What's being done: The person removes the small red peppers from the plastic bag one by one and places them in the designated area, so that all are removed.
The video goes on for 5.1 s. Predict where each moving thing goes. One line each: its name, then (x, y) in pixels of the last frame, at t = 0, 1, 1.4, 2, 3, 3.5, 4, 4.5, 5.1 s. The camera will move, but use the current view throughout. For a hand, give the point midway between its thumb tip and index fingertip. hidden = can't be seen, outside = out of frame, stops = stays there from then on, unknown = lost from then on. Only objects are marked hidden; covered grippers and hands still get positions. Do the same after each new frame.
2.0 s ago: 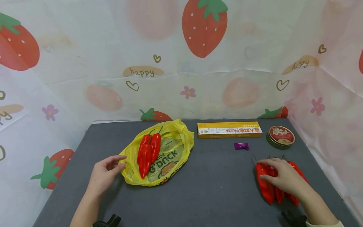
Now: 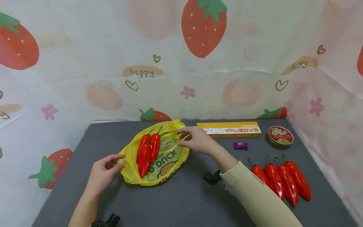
small red pepper: (145, 160) (144, 161) (144, 162) (144, 166) (151, 155) (180, 165) (215, 169) (234, 178) (250, 180)
right hand: (174, 138) (148, 147) (147, 149) (145, 148) (148, 143) (176, 147) (210, 149) (222, 154) (237, 161)

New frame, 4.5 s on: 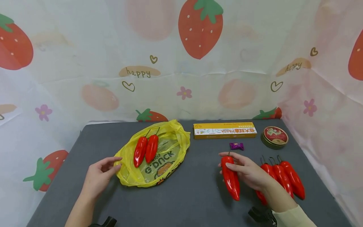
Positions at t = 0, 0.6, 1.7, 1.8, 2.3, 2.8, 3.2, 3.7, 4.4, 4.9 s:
small red pepper: (230, 177) (247, 179) (250, 184) (249, 185) (247, 182) stops
right hand: (219, 154) (233, 161) (235, 167) (235, 167) (234, 160) (213, 151) (194, 142) (167, 133) (150, 133) (150, 139)

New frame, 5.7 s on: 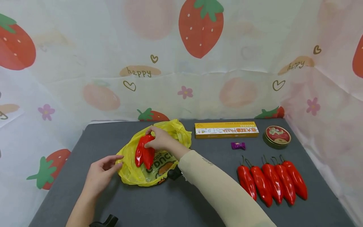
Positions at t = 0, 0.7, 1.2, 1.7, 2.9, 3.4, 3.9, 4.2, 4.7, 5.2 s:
small red pepper: (149, 153) (160, 160) (179, 167) (210, 173) (237, 186) (232, 176) stops
right hand: (146, 139) (154, 145) (172, 150) (201, 155) (226, 166) (220, 161) (203, 154) (192, 148) (173, 145) (155, 141)

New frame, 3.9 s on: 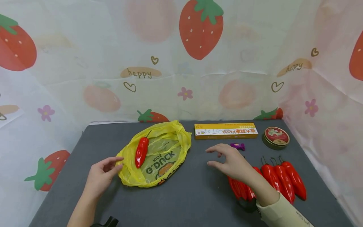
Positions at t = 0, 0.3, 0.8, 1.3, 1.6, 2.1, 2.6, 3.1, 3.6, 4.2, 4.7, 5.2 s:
small red pepper: (142, 152) (142, 152) (142, 152) (142, 152) (142, 152) (141, 151) (141, 152) (141, 154) (147, 158) (173, 168) (207, 175) (221, 180)
right hand: (203, 155) (192, 149) (173, 146) (155, 142) (148, 141) (144, 139) (143, 142) (141, 142) (143, 145) (167, 152) (198, 159) (210, 163)

